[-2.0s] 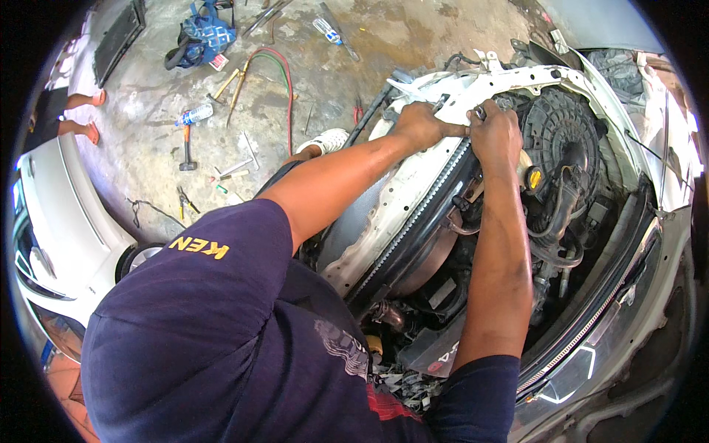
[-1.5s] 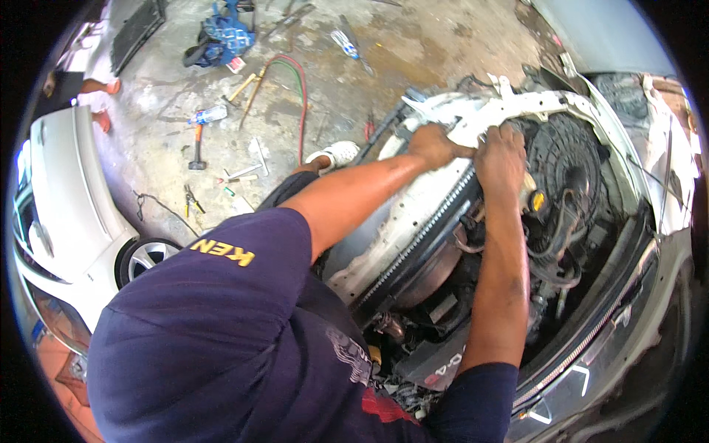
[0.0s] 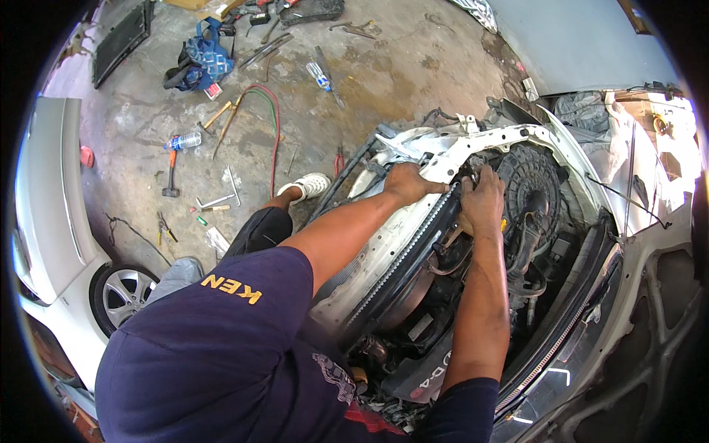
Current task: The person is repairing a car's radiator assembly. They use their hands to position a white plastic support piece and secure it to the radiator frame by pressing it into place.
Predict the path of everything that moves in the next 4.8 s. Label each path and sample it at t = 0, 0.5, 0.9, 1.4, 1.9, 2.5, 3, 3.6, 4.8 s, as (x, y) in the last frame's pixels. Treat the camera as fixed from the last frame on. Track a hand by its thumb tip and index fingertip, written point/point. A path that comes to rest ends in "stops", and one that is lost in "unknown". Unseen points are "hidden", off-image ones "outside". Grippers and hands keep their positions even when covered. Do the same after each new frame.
chrome ratchet wrench: (470, 175) (461, 175) (460, 175) (460, 176) (472, 178) (399, 292) (307, 341) (247, 339) (292, 229)
left hand: (445, 192)/(417, 179) (448, 194)/(417, 183) (450, 196)/(421, 188) (449, 195)/(422, 186) (451, 197)/(424, 187) (443, 190)/(422, 174) (434, 167)/(413, 162) (360, 171)/(353, 175) (443, 139)/(448, 139)
right hand: (468, 179)/(479, 173) (468, 178)/(465, 175) (462, 172)/(464, 174) (460, 175)/(466, 174) (474, 178)/(475, 170) (394, 301)/(402, 293) (302, 339)/(308, 339) (240, 336)/(250, 337) (280, 232)/(293, 227)

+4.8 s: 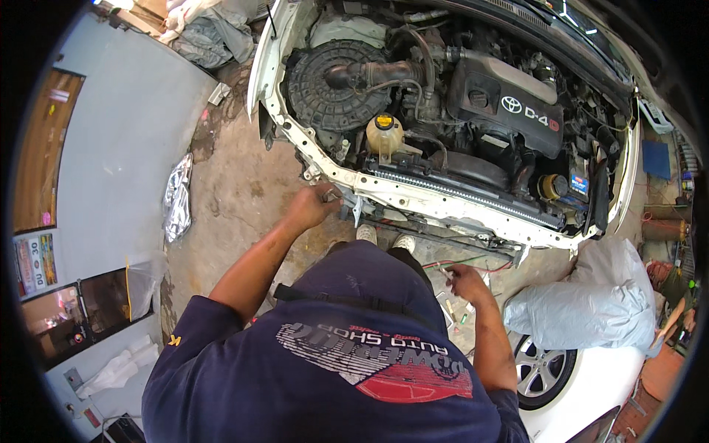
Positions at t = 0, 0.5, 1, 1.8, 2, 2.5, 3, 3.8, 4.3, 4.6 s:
chrome ratchet wrench: (448, 272) (421, 240) (384, 193) (339, 202) (331, 195) (380, 192) (370, 192) (377, 189) (345, 188) (366, 197)
left hand: (339, 202)/(336, 196) (331, 211)/(328, 202) (343, 185)/(360, 176) (337, 181)/(366, 178) (337, 181)/(366, 178) (347, 184)/(364, 176) stops
right hand: (452, 281)/(446, 271) (428, 247)/(420, 238) (387, 197)/(386, 192) (344, 198)/(343, 199) (332, 195)/(335, 193) (386, 202)/(386, 194) (373, 206)/(374, 206) (386, 194)/(387, 195) (339, 187)/(333, 191) (364, 205)/(365, 206)

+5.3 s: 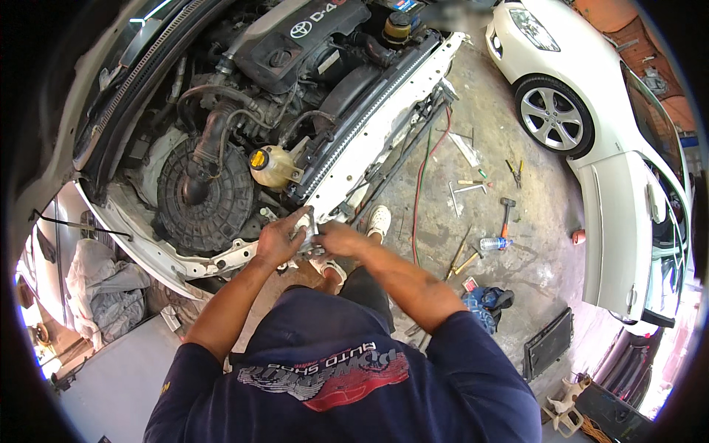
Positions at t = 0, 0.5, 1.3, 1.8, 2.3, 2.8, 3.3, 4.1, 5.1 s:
chrome ratchet wrench: (315, 231) (325, 203) (332, 232) (338, 258) (368, 257) (451, 239) (449, 123) hidden (398, 132)
slim silver spanner: hidden hidden hidden (290, 260) (298, 254) (371, 180) (338, 101) hidden hidden
left hand: (305, 231)/(307, 207) (306, 230)/(306, 206) (299, 225)/(298, 211) (298, 252)/(312, 250) (311, 252)/(315, 254) (373, 190)/(370, 174) (343, 95)/(330, 92) (373, 113)/(361, 108) (379, 189)/(370, 177)
right hand: (312, 240)/(317, 239) (338, 200)/(338, 200) (337, 251)/(339, 243) (330, 266)/(328, 258) (367, 264)/(366, 252) (456, 244)/(453, 242) (455, 125)/(450, 121) (417, 99)/(403, 94) (409, 111)/(391, 118)

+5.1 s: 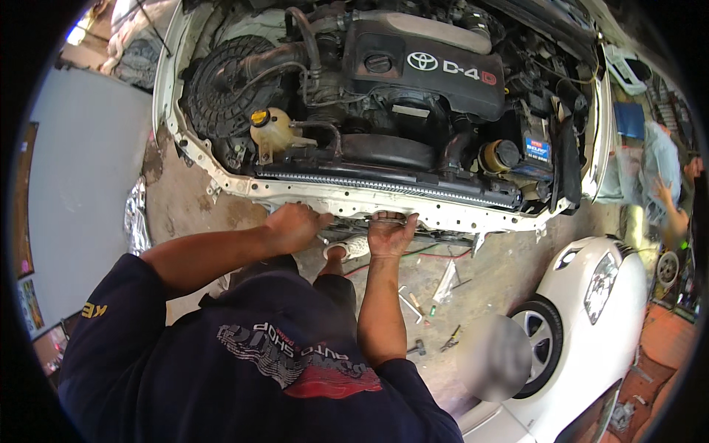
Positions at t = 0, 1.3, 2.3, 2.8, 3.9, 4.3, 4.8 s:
chrome ratchet wrench: (389, 220) (393, 225) (373, 216) (410, 242) (465, 231) (474, 249) (517, 225)
left hand: (311, 237)/(318, 223) (325, 221)/(329, 183) (310, 207)/(316, 173) (386, 181)/(400, 156) (405, 154)/(399, 141) (405, 159)/(399, 143) (408, 163)/(400, 147)
right hand: (417, 219)/(402, 205) (416, 209)/(405, 212) (409, 194)/(395, 188) (400, 231)/(407, 234) (461, 224)/(454, 224) (469, 251)/(470, 246) (515, 225)/(515, 226)

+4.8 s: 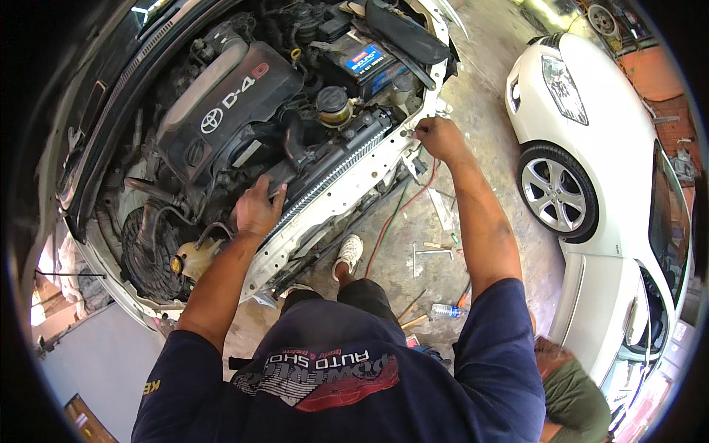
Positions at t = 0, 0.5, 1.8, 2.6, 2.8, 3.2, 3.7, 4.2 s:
chrome ratchet wrench: (420, 131) (418, 133) (401, 185) (407, 257) (401, 266) (416, 250) (414, 149) (412, 149)
slim silver spanner: hidden hidden hidden (332, 232) (352, 244) (344, 244) hidden hidden
small metal bolt with washer: hidden hidden hidden (347, 236) (376, 250) (398, 239) (403, 143) (401, 143)
left hand: (283, 188)/(270, 182) (284, 188)/(271, 183) (275, 188)/(265, 183) (346, 219)/(356, 222) (372, 231)/(386, 236) (360, 237)/(373, 232) (315, 233)/(316, 190) (297, 190)/(287, 162)
right hand: (416, 134)/(420, 133) (412, 135)/(421, 132) (415, 191)/(409, 190) (386, 257)/(385, 246) (388, 265)/(394, 247) (393, 248)/(399, 239) (402, 146)/(404, 151) (398, 146)/(401, 147)

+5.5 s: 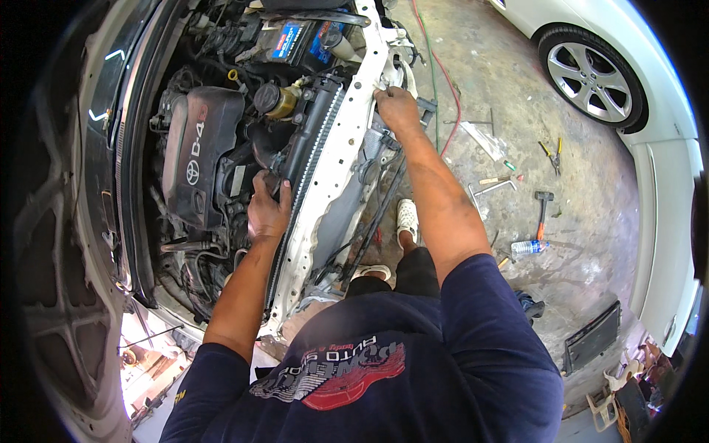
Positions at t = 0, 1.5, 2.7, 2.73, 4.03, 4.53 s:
chrome ratchet wrench: (387, 92) (385, 114) (398, 116) (398, 116) (404, 108) (384, 120)
right hand: (378, 91)/(382, 99) (380, 122)/(381, 108) (389, 113)/(389, 110) (388, 114)/(388, 110) (398, 106)/(397, 100) (382, 127)/(379, 111)

